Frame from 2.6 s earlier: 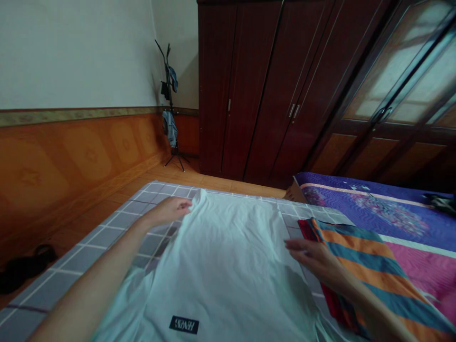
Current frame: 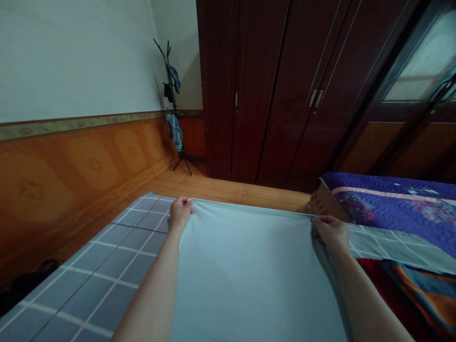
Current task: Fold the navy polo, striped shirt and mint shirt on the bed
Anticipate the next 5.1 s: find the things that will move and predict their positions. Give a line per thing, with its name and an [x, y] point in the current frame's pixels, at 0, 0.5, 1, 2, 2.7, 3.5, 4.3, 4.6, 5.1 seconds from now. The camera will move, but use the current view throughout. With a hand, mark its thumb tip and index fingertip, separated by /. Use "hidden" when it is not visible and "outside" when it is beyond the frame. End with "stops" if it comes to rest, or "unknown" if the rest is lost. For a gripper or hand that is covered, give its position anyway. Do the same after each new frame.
mint T-shirt: [253, 299] [256, 301] [254, 300] [242, 318] stops
left hand: [192, 200]/[191, 201] [192, 201]/[190, 201] [198, 207]/[195, 197] [239, 228]/[237, 212] [276, 278]/[267, 244] [178, 258]/[169, 240] [222, 315]/[214, 272] [220, 317]/[212, 272] [217, 319]/[212, 275]
right hand: [313, 219]/[314, 220] [308, 223]/[308, 224] [311, 221]/[314, 220] [255, 231]/[256, 216] [281, 222]/[288, 213] [281, 222]/[288, 216] [240, 233]/[247, 214] [248, 278]/[250, 251] outside

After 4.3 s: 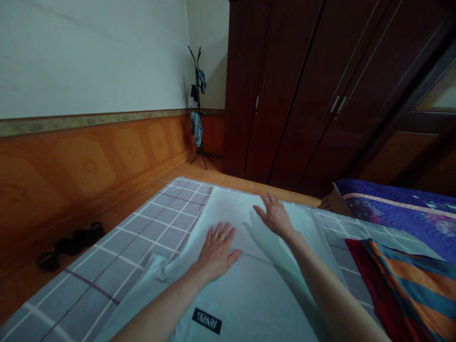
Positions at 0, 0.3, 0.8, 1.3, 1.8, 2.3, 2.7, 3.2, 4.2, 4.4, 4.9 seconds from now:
mint T-shirt: [249, 271] [249, 271] [249, 271] [249, 271] [249, 271] [243, 288] [241, 297] [241, 306] [236, 304] [233, 300] [235, 305]
left hand: [240, 251]/[235, 230] [239, 252]/[233, 230] [237, 253]/[233, 231] [254, 295]/[254, 261] [209, 304]/[215, 266] outside outside unknown
right hand: [255, 208]/[261, 197] [258, 238]/[260, 223] [255, 301]/[252, 267] outside/[277, 300] outside outside outside outside outside outside outside

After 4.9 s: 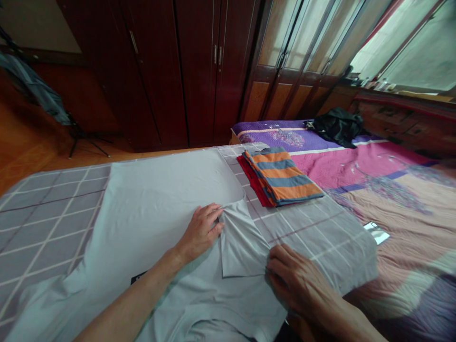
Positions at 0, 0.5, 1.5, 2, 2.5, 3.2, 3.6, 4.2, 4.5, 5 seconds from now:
mint T-shirt: [175, 242] [174, 242] [175, 241] [173, 242] [175, 235] [179, 220] [180, 221] stops
left hand: [221, 224]/[227, 213] [246, 292]/[253, 261] [222, 268]/[223, 274] [237, 274]/[230, 273] [112, 249]/[121, 241] outside outside [78, 297]/[98, 271] [81, 274]/[102, 251] [110, 275]/[106, 255]
right hand: [276, 271]/[271, 278] [284, 277]/[274, 275] [294, 287]/[284, 296] [279, 280]/[284, 295] [238, 265]/[224, 236] [204, 262]/[187, 242] [205, 262]/[191, 242] [209, 259]/[194, 237] [207, 260]/[192, 237] [207, 262]/[193, 239]

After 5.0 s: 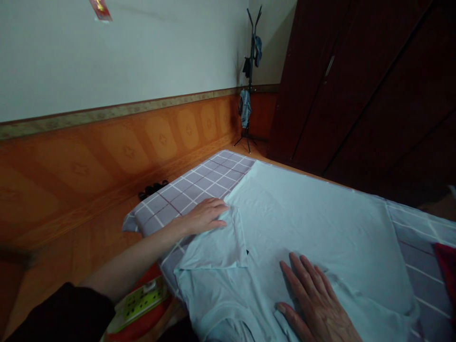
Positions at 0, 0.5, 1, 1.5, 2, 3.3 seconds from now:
left hand: [226, 225]/[230, 212] [203, 266]/[202, 271] [200, 229]/[200, 230] [227, 215]/[236, 214] [236, 211]/[241, 208] [236, 252]/[241, 221]

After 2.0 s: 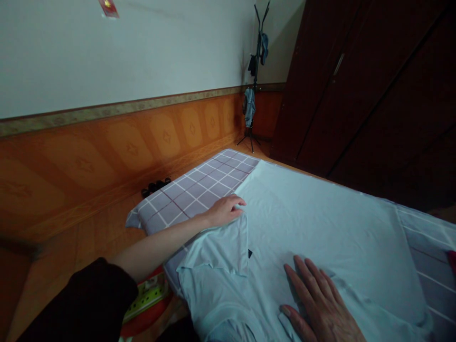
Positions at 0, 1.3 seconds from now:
left hand: [239, 211]/[245, 208] [239, 253]/[244, 221]

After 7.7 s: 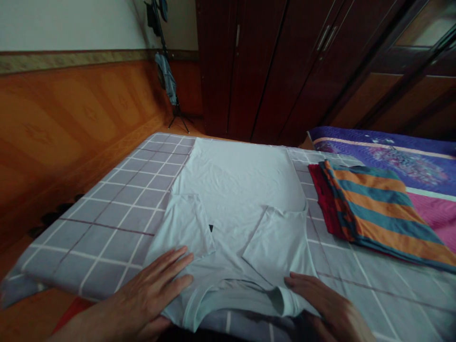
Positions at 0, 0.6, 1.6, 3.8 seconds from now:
mint T-shirt: [239, 214] [238, 213] [235, 217] [239, 198]
left hand: [161, 300]/[190, 282] [154, 283]/[190, 264] [175, 237]/[183, 244] [197, 147]/[196, 146]
right hand: [305, 299]/[288, 290] [294, 291]/[286, 290] [315, 271]/[291, 260] [286, 159]/[284, 158]

